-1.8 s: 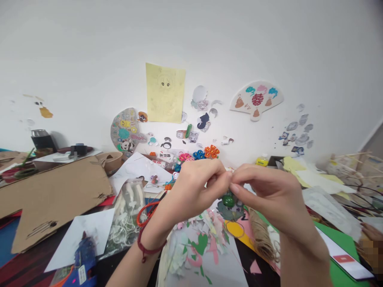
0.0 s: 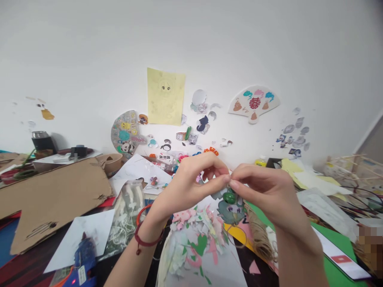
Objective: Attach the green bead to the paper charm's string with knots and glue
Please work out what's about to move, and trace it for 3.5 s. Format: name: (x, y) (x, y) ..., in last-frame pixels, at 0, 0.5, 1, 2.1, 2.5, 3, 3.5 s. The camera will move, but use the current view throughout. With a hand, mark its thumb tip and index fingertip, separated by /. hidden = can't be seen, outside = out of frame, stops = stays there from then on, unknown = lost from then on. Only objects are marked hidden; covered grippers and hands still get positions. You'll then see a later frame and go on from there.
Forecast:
paper character charm with green bead and string: (231, 208) (232, 208) (231, 209) (245, 214) (243, 211) (241, 212) (240, 212)
left hand: (231, 178)/(226, 182) (233, 178)/(225, 188) (231, 171)/(219, 189) (236, 179)/(232, 189) (236, 181)/(232, 187) (235, 182)/(232, 183) (237, 181)/(235, 183)
right hand: (230, 182)/(231, 190) (230, 183)/(234, 192) (231, 183)/(234, 192) (238, 179)/(239, 185) (239, 179)/(241, 183) (238, 179)/(238, 184) (238, 180)/(238, 184)

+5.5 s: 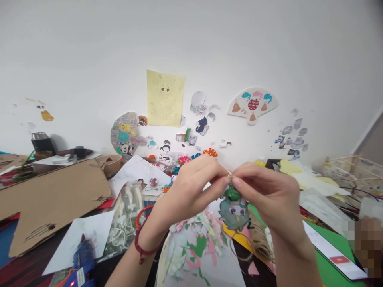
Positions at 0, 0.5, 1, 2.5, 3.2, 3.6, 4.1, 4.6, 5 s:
paper character charm with green bead and string: (234, 210) (238, 211) (234, 216) (226, 204) (224, 201) (228, 204) (231, 203) (229, 206) (233, 212)
left hand: (230, 180)/(227, 186) (231, 180)/(222, 189) (230, 187)/(233, 182) (222, 173)/(216, 178) (224, 177)/(225, 180) (225, 174)/(224, 181) (226, 174)/(224, 183) (228, 179)/(224, 179) (231, 184)/(228, 182)
right hand: (232, 179)/(231, 185) (233, 179)/(233, 187) (228, 184)/(229, 191) (228, 177)/(227, 183) (229, 178)/(227, 182) (229, 176)/(227, 179) (229, 174)/(228, 180) (227, 179)/(226, 184) (226, 183)/(229, 194)

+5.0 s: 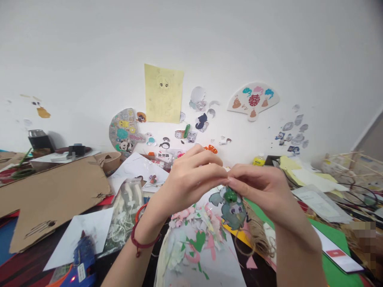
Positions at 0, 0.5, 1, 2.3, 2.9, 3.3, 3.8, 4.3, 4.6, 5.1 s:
paper character charm with green bead and string: (232, 209) (238, 209) (234, 204) (214, 208) (218, 200) (219, 195) (219, 195) (231, 187) (228, 198) (234, 205)
left hand: (231, 181)/(227, 179) (231, 181)/(229, 180) (228, 177)/(223, 181) (229, 186)/(214, 193) (225, 183)/(221, 182) (221, 179)/(218, 180) (218, 176)/(216, 177) (226, 171)/(225, 175) (229, 173)/(235, 173) (237, 178)/(233, 177)
right hand: (226, 180)/(228, 191) (226, 182)/(222, 187) (225, 179)/(225, 189) (220, 190)/(220, 196) (226, 182)/(229, 189) (226, 179)/(225, 186) (222, 176)/(221, 182) (232, 169)/(231, 174) (236, 172)/(236, 178) (238, 177)/(241, 189)

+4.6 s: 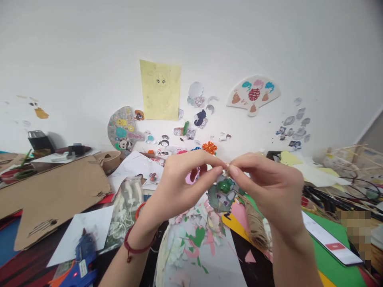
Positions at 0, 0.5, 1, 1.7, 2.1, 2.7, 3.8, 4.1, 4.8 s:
paper character charm with green bead and string: (222, 195) (228, 202) (226, 200) (228, 205) (227, 204) (227, 205) (224, 197) (224, 192) (226, 183)
left hand: (223, 170)/(229, 170) (231, 175)/(228, 174) (232, 181)/(226, 179) (231, 176)/(228, 178) (234, 181)/(227, 180) (229, 179)/(226, 182) (222, 177)/(222, 178) (219, 174)/(221, 178) (223, 168)/(226, 176)
right hand: (231, 168)/(230, 175) (233, 174)/(235, 187) (232, 175)/(234, 185) (231, 178)/(235, 190) (232, 177)/(235, 191) (231, 179)/(235, 192) (229, 176)/(229, 184) (229, 175)/(226, 178) (231, 175)/(229, 176)

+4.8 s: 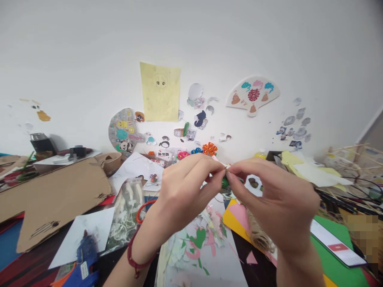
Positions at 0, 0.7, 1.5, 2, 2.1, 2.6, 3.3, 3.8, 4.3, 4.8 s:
paper character charm with green bead and string: (226, 184) (233, 214) (218, 230) (234, 231) (236, 234) (239, 228) (236, 198) (236, 198) (238, 199) (239, 202)
left hand: (222, 169)/(225, 177) (235, 187)/(230, 189) (240, 203)/(218, 202) (239, 205)/(229, 202) (238, 204)/(231, 201) (233, 194)/(230, 194) (229, 181)/(226, 185) (231, 184)/(228, 185) (235, 182)/(233, 184) (235, 185)/(231, 186)
right hand: (230, 175)/(228, 177) (234, 188)/(236, 191) (237, 217)/(230, 217) (245, 203)/(237, 203) (246, 203)/(240, 203) (249, 197)/(241, 198) (235, 183)/(233, 182) (233, 180)/(232, 185) (235, 181)/(235, 187) (235, 182)/(237, 189)

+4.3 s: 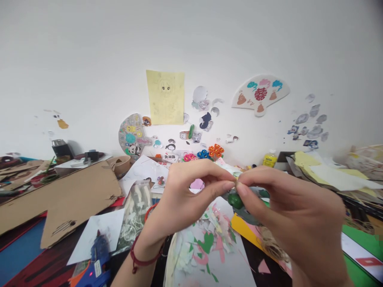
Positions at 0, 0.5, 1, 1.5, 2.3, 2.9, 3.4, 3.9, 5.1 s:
paper character charm with green bead and string: (243, 203) (245, 207) (248, 212) (242, 205) (234, 212) (243, 230) (248, 230) (245, 229) (242, 216)
left hand: (240, 186)/(238, 188) (240, 189)/(236, 190) (237, 192)/(237, 192) (231, 190)/(230, 190) (227, 182)/(231, 185) (239, 196)/(239, 196) (239, 194)/(237, 194) (241, 196)/(239, 195) (233, 190)/(239, 189)
right hand: (240, 185)/(240, 191) (241, 186)/(242, 194) (239, 191)/(243, 199) (238, 189)/(239, 194) (259, 194)/(238, 191) (249, 194)/(247, 197) (265, 200)/(240, 196) (261, 214)/(244, 194) (254, 191)/(248, 197)

